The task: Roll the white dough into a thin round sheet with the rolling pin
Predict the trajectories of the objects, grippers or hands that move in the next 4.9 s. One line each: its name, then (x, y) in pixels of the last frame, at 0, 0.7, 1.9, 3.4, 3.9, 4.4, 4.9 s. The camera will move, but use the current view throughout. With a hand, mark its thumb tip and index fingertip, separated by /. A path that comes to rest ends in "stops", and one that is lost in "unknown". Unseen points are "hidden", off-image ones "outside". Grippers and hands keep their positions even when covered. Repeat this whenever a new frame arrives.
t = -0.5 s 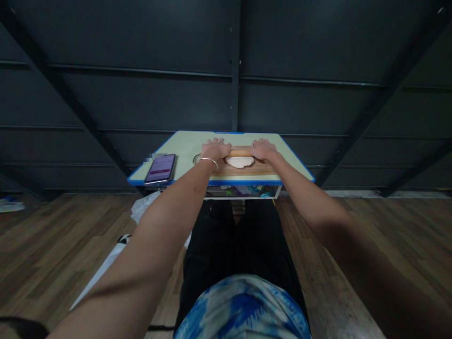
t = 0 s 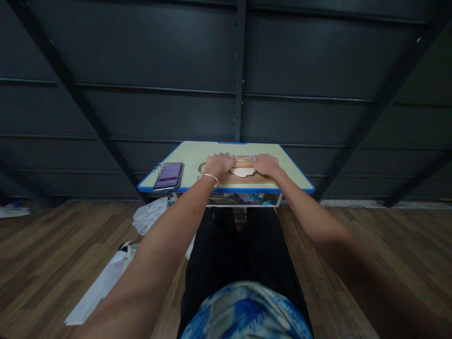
left hand: (231, 157)/(230, 160) (233, 160)/(230, 164) (233, 166)/(231, 167) (231, 150)/(227, 152) unknown
right hand: (251, 157)/(254, 161) (252, 162)/(254, 163) (251, 168)/(253, 165) (241, 150)/(248, 153) (244, 145)/(251, 153) (242, 150)/(249, 154) (243, 153)/(250, 156)

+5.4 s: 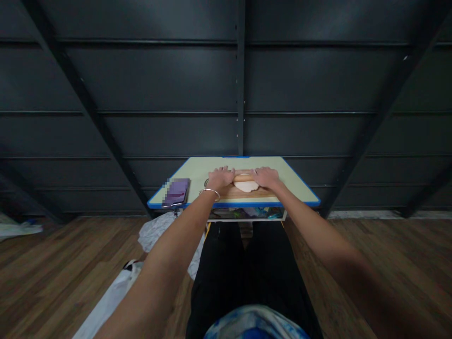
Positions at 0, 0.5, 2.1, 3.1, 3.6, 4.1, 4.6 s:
left hand: (233, 169)/(229, 169) (233, 176)/(233, 179) (235, 163)/(229, 160) (232, 167)/(227, 165) (234, 168)/(230, 166) unknown
right hand: (251, 170)/(255, 175) (252, 176)/(257, 178) (245, 164)/(249, 167) (245, 168)/(248, 167) (245, 172)/(244, 173) (246, 168)/(249, 169) (245, 162)/(249, 163)

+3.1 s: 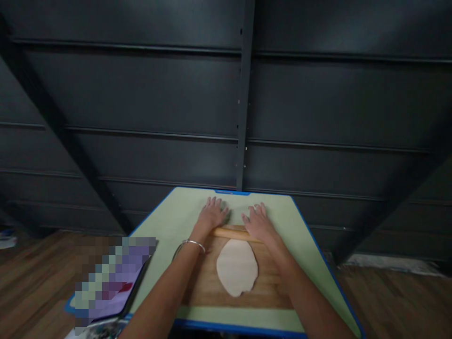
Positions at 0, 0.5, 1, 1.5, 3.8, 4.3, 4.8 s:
right hand: (242, 214)/(248, 209) (242, 221)/(241, 218) (244, 215)/(248, 212) (244, 206)/(250, 203) (249, 218)/(254, 219) stops

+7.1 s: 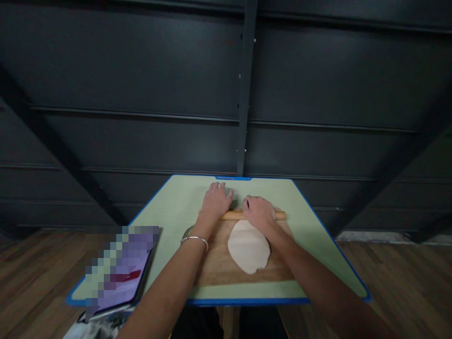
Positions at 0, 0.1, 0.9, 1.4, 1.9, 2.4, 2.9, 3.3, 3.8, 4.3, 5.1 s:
wooden rolling pin: (247, 216) (249, 215) (247, 220) (244, 227) (246, 231) (248, 231) (247, 240) (246, 245) (248, 255) (274, 209) (277, 215)
flat white dough: (249, 246) (249, 246) (249, 246) (249, 246) (249, 246) (249, 246) (249, 246) (249, 246) (249, 246) (248, 243) (242, 234)
left hand: (231, 191)/(224, 186) (231, 191)/(225, 187) (233, 203)/(225, 195) (230, 211)/(227, 204) (234, 217)/(233, 209) (235, 223)/(233, 215) (247, 248)/(231, 221) (247, 267)/(229, 230) (238, 291)/(230, 251) (260, 274)/(253, 237) unknown
right hand: (246, 201)/(247, 206) (246, 201)/(248, 206) (250, 208)/(245, 209) (251, 207)/(252, 203) (256, 214)/(258, 209) (255, 220)/(255, 217) (255, 238)/(257, 221) (254, 252)/(257, 231) (261, 259)/(258, 248) (289, 235)/(286, 229) (294, 240)/(290, 234)

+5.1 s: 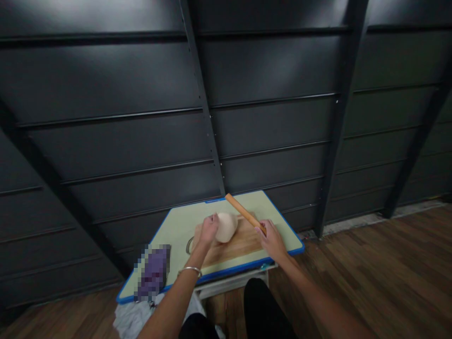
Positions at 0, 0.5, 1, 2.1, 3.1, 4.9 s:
wooden rolling pin: (246, 215) (246, 211) (232, 226) (234, 230) (233, 224) (233, 225)
right hand: (258, 227)/(258, 225) (257, 222)/(255, 223) (245, 230)/(243, 228) (240, 219)/(241, 222) (239, 204)/(242, 204) (238, 211)/(244, 207)

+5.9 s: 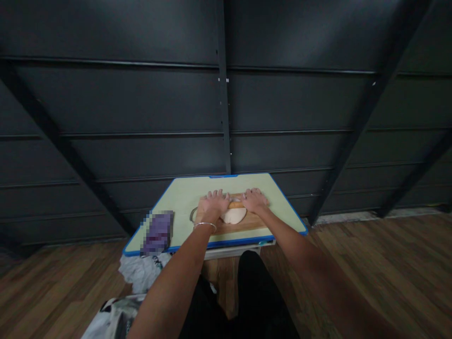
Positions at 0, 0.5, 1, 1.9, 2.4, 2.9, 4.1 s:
left hand: (228, 199)/(227, 196) (228, 201)/(226, 201) (226, 206)/(225, 205) (221, 214)/(220, 208) unknown
right hand: (243, 194)/(247, 196) (244, 199)/(246, 200) (245, 203)/(245, 203) (245, 211)/(243, 205) unknown

